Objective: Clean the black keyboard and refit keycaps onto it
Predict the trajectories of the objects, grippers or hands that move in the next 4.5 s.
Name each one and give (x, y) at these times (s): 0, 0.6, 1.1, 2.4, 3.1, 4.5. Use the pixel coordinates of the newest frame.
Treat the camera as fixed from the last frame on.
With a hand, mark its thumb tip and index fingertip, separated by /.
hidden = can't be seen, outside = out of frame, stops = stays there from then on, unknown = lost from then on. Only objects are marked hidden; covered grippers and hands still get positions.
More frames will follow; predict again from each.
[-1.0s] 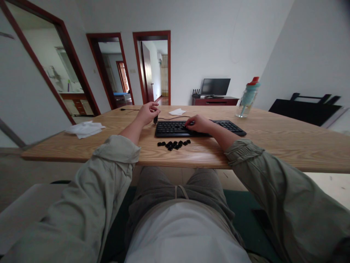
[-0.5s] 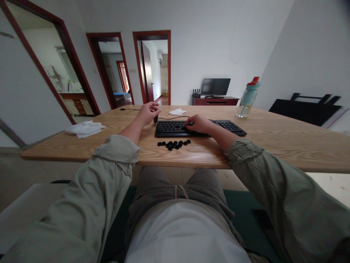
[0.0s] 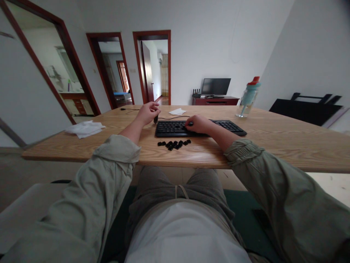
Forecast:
right hand: (187, 128)/(185, 128) (187, 127)/(184, 127) (187, 127)/(185, 128) (187, 128)/(184, 127) (187, 129)/(185, 129) (188, 138)/(184, 135)

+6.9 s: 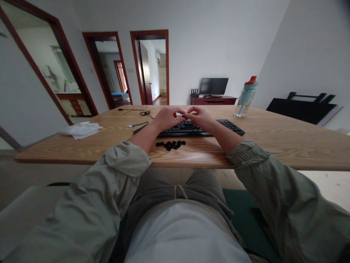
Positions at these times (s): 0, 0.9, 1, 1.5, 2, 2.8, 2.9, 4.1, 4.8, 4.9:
black keycap: (184, 115) (181, 117) (181, 117) (177, 123) (176, 126) (175, 127) (175, 127) hidden hidden hidden
left hand: (184, 118)/(186, 114) (183, 116)/(183, 115) (183, 115)/(182, 114) (178, 124)/(177, 122) (174, 127)/(177, 127) (173, 127)/(176, 126) (173, 127)/(176, 127) (170, 126)/(177, 125) (165, 117)/(172, 116) (163, 115)/(168, 114)
right hand: (183, 114)/(188, 115) (182, 119)/(181, 117) (183, 118)/(181, 116) (184, 120)/(183, 118) (185, 123)/(185, 124) (187, 123)/(186, 125) (187, 123)/(186, 125) (188, 120)/(188, 124) (184, 146)/(182, 142) (184, 145)/(182, 142)

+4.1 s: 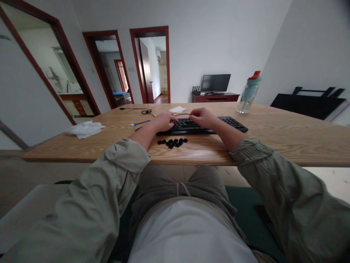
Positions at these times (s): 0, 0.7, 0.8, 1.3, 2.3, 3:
black keycap: (185, 140) (184, 140) (183, 138) (187, 116) (185, 115) (187, 113)
left hand: (171, 123)/(178, 122) (167, 115)/(174, 114) (164, 113)/(170, 112) (188, 120)/(190, 116) (184, 118)/(186, 113) (188, 116)/(189, 113)
right hand: (190, 117)/(190, 121) (186, 144)/(184, 140) (186, 142)/(184, 140) (187, 115)/(186, 117) (186, 117)/(185, 115) (188, 113)/(188, 114)

